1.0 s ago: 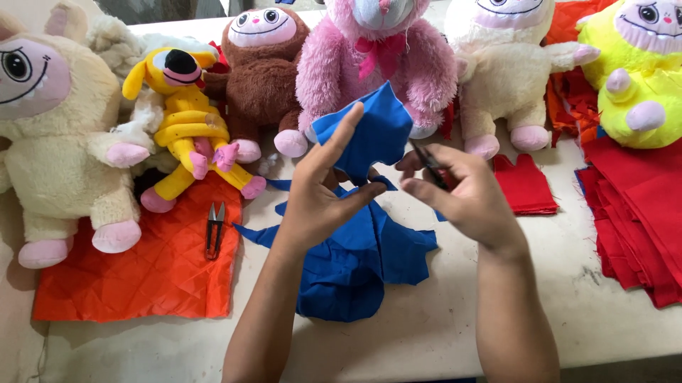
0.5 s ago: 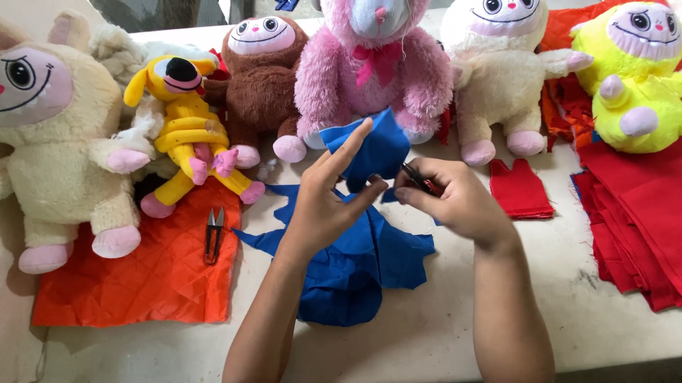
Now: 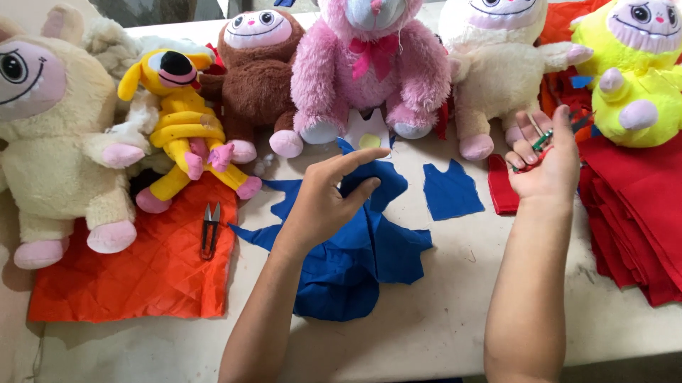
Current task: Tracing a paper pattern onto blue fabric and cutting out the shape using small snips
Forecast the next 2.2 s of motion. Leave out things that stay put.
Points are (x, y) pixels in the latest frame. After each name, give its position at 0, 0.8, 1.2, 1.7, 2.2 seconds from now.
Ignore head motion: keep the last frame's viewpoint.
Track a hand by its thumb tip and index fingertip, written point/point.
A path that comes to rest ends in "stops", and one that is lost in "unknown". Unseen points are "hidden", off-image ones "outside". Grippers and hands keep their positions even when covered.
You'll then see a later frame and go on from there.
red-handled thread snips: (541, 140) (431, 167) (412, 164) (480, 152) (470, 162)
blue fabric cutout: (382, 181) (380, 187) (392, 193) (463, 188) (453, 192)
small blue fabric scrap: (581, 82) (566, 103) stops
left hand: (374, 183)/(388, 146) (364, 171)/(360, 130) (387, 193)/(402, 155) (362, 175)/(367, 148) (371, 181)/(378, 156)
right hand: (568, 106)/(537, 115) (397, 187)/(403, 170) (380, 192)/(385, 181) (463, 168)/(461, 160) (457, 172)/(458, 174)

